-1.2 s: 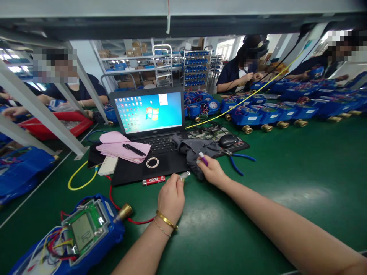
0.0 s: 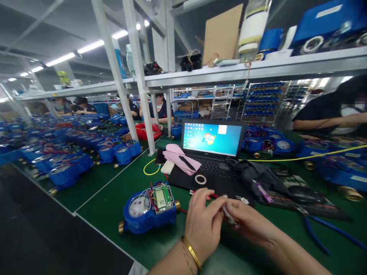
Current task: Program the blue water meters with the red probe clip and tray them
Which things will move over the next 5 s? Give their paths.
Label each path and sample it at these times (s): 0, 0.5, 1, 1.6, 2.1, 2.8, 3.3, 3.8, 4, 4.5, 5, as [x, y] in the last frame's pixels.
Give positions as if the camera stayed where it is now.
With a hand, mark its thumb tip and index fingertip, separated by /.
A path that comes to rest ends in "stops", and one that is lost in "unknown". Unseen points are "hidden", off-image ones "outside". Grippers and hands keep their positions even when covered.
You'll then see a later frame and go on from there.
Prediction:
blue water meter: [150, 209] [160, 205] [161, 212] stops
red probe clip with cable: [227, 212] [190, 192] [168, 203] [167, 207] [167, 207] [166, 209] [164, 208] [167, 205] [166, 205] [166, 206] [164, 208]
left hand: [219, 213]/[227, 196] [161, 220]/[144, 188] [164, 228]/[151, 196] [167, 232]/[152, 196] [163, 225]/[152, 196] [161, 221]/[151, 195] [159, 220]/[151, 195] [163, 224]/[151, 196] [163, 223]/[151, 196] [162, 223]/[151, 196] [156, 219]/[152, 195]
right hand: [224, 202]/[221, 213] [186, 198]/[188, 193] [166, 209]/[166, 210] [163, 213]/[161, 212] [163, 213]/[161, 212] [163, 216]/[160, 215] [162, 214]/[159, 213] [164, 210]/[162, 210] [163, 209]/[161, 211] [162, 211]/[160, 211] [162, 213]/[160, 215]

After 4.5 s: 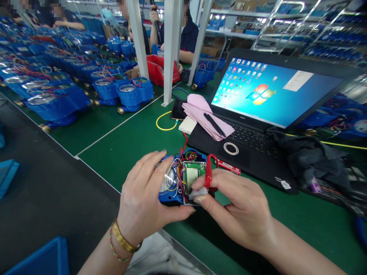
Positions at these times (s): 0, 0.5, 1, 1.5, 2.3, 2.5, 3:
left hand: [188, 199]/[172, 162] [179, 193]/[174, 161] stops

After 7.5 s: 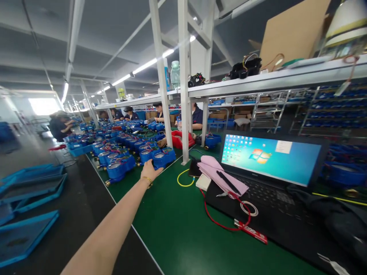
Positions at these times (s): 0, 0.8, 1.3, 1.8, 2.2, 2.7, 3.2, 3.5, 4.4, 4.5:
blue water meter: [163, 158] [166, 181] [198, 247] [199, 248] [201, 247] [201, 249] [202, 249] [201, 248] [198, 249] [197, 249]
left hand: [159, 165]/[154, 160] [162, 187]/[158, 172] outside/[184, 216] [195, 228]/[195, 234] [194, 225]/[196, 231] [194, 227]/[196, 234] [194, 231]/[194, 236] [190, 232]/[192, 231] [194, 224]/[191, 234] [194, 220]/[190, 232]

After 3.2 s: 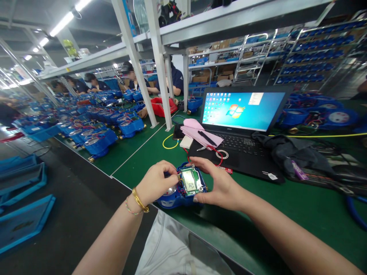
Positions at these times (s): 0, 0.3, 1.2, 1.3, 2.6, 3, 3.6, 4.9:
left hand: [175, 178]/[176, 182] [172, 179]/[174, 179] [175, 174]/[173, 181] [175, 171]/[172, 180] [175, 170]/[175, 175] [174, 172]/[174, 176] [176, 173]/[178, 178] [166, 171]/[165, 174]

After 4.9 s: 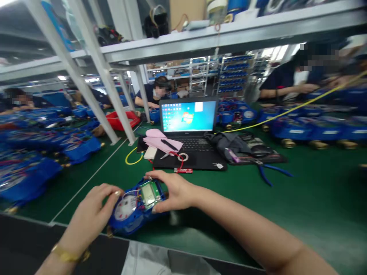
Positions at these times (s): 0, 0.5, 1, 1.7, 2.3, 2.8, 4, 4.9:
blue water meter: [138, 205] [147, 202] [152, 203] [153, 202] [153, 203] [153, 202] [150, 205] [146, 179]
blue-handled cutting pliers: [268, 170] [268, 170] [245, 196] outside outside outside [146, 233] hidden
left hand: [124, 193]/[125, 197] [128, 195]/[128, 198] [122, 199]/[124, 204] [121, 203]/[122, 210] [121, 203]/[120, 211] [121, 204]/[121, 213] [125, 216]/[123, 201] [128, 196]/[121, 170]
right hand: [154, 217]/[146, 177] [234, 171]/[240, 163] [260, 181]/[252, 184] [135, 230]/[127, 260] [130, 229]/[125, 255] [131, 231]/[124, 259] [174, 235]/[171, 227] unknown

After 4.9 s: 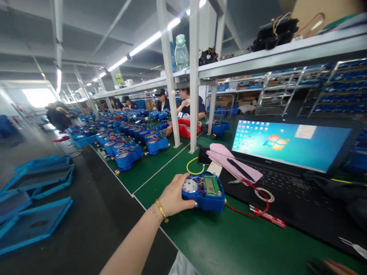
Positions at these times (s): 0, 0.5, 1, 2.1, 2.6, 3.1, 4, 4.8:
blue water meter: [204, 192] [201, 196] [201, 194] [258, 239] stops
blue water meter: [128, 157] [127, 153] [129, 160] [181, 200] [182, 200] [183, 199] [186, 199] [180, 197]
blue-handled cutting pliers: hidden hidden hidden outside outside outside [179, 224] [177, 231]
left hand: [195, 207]/[190, 175] [137, 158]/[126, 150] [128, 160]/[122, 157] [165, 193]/[165, 183] [166, 186]/[167, 188] [164, 192]/[167, 193] [162, 192]/[166, 195] [161, 192]/[164, 193]

